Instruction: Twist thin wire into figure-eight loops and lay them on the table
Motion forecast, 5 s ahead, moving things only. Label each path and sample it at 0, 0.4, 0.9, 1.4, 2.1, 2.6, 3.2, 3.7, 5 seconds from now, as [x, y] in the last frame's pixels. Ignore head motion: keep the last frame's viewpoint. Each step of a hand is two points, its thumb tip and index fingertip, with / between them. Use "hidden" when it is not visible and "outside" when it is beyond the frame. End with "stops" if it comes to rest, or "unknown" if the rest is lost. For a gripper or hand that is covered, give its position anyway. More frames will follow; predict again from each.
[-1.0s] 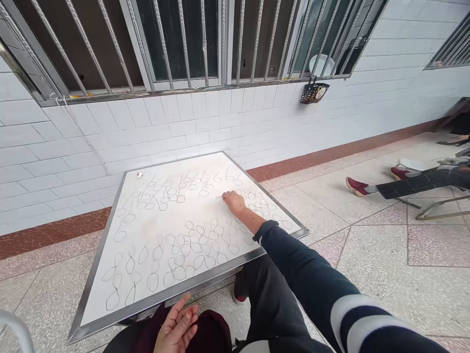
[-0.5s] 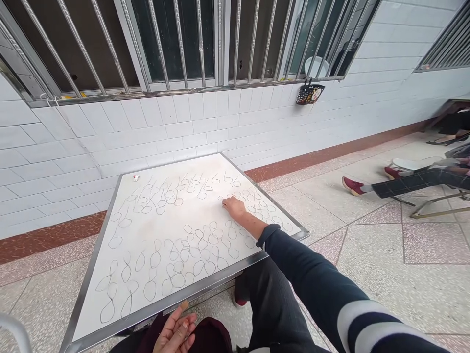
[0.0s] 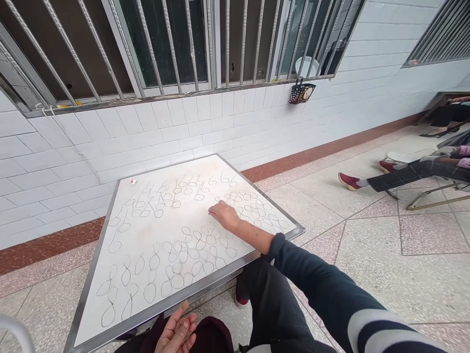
thin wire with looped end: [115, 244] [115, 244] [115, 244] [115, 244] [115, 244] [119, 253] [118, 342] outside outside
left hand: [188, 320]/[183, 306] [182, 313]/[198, 303] [221, 327]/[222, 307] [216, 303]/[222, 295] [184, 306]/[197, 304] [172, 315]/[188, 313] [115, 325]/[123, 305] [150, 342]/[156, 321] [176, 346]/[181, 320]
right hand: [211, 214]/[211, 214] outside outside outside [140, 244]/[138, 249] [125, 251]/[125, 256] [154, 324]/[139, 340] [182, 346]/[171, 348] [188, 337]/[189, 337]

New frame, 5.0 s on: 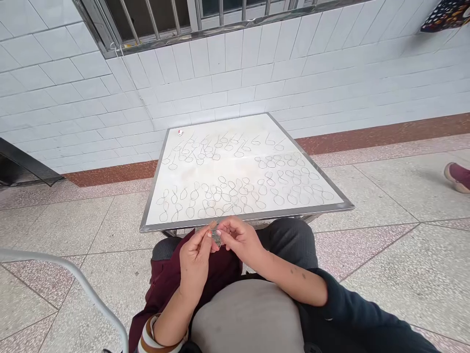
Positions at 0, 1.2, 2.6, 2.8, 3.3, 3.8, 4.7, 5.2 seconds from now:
thin wire with looped end: [215, 235] [218, 239] [219, 245] stops
left hand: [210, 233]/[214, 224] [214, 233]/[217, 226] [219, 240]/[202, 216] [221, 242]/[204, 217] [221, 243]/[209, 219] [218, 241]/[209, 219] stops
right hand: [219, 232]/[219, 233] [229, 223]/[227, 224] [232, 227]/[225, 224] [231, 231]/[218, 233] [228, 238]/[224, 242] [227, 237]/[219, 241] [223, 231]/[222, 234] [219, 231]/[220, 235]

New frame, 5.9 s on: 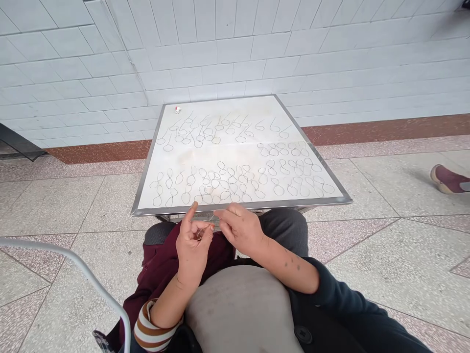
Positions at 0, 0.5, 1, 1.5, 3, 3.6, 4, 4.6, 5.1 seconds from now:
thin wire with looped end: [214, 226] [213, 226] [210, 233] [207, 233] [207, 231] [214, 237] [212, 235] [213, 237] [215, 240]
left hand: [213, 225]/[195, 204] [210, 226]/[196, 205] [207, 224]/[196, 206] [201, 223]/[191, 207] [205, 223]/[196, 209] [215, 230]/[205, 211] [213, 229]/[202, 210] [213, 231]/[205, 211] [217, 233]/[210, 213]
right hand: [226, 218]/[215, 217] [223, 220]/[215, 224] [217, 219]/[212, 211] [208, 229]/[209, 219] [211, 221]/[208, 221] [212, 217]/[209, 224] [212, 220]/[206, 220] [212, 222]/[210, 226] [214, 224]/[216, 230]

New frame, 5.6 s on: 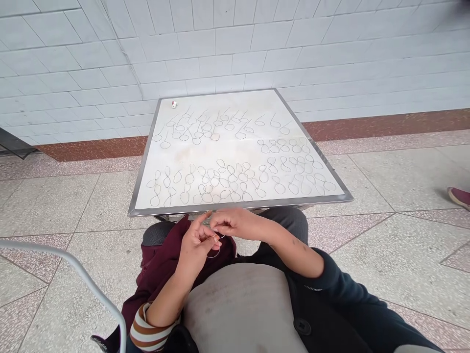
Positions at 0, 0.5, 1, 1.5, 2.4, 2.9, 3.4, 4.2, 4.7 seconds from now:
thin wire with looped end: [217, 241] [217, 243] [212, 238] [214, 239] [203, 233] [201, 231] stops
left hand: [219, 235]/[211, 214] [219, 236]/[211, 216] [212, 231]/[203, 211] [215, 233]/[207, 213] [202, 228]/[193, 215] [197, 227]/[189, 216] stops
right hand: [216, 230]/[218, 236] [217, 227]/[220, 237] [211, 224]/[208, 222] [209, 226]/[209, 229] [207, 235]/[207, 236] [206, 237]/[201, 236] [211, 232]/[201, 228] [203, 239]/[198, 226] [203, 239]/[198, 228]

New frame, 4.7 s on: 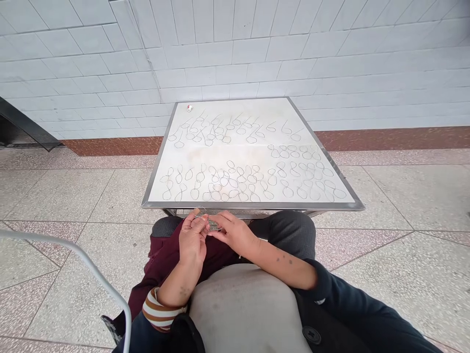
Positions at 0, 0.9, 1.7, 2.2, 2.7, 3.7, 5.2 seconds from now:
thin wire with looped end: [209, 224] [215, 224] [214, 221] [214, 221] [211, 224] [211, 222] [218, 217]
right hand: [212, 232]/[207, 221] [219, 221]/[215, 224] [219, 220]/[213, 221] [219, 222]/[212, 219] [212, 231]/[212, 225] [219, 219]/[215, 223] [222, 211]/[226, 213]

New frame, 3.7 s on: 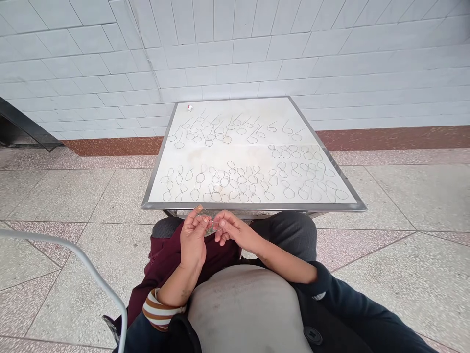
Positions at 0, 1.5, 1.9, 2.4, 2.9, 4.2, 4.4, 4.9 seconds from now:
right hand: [220, 220]/[215, 225] [222, 213]/[226, 214] [220, 216]/[224, 216] [219, 218]/[223, 218] [218, 221]/[221, 219] [214, 221]/[214, 221] stops

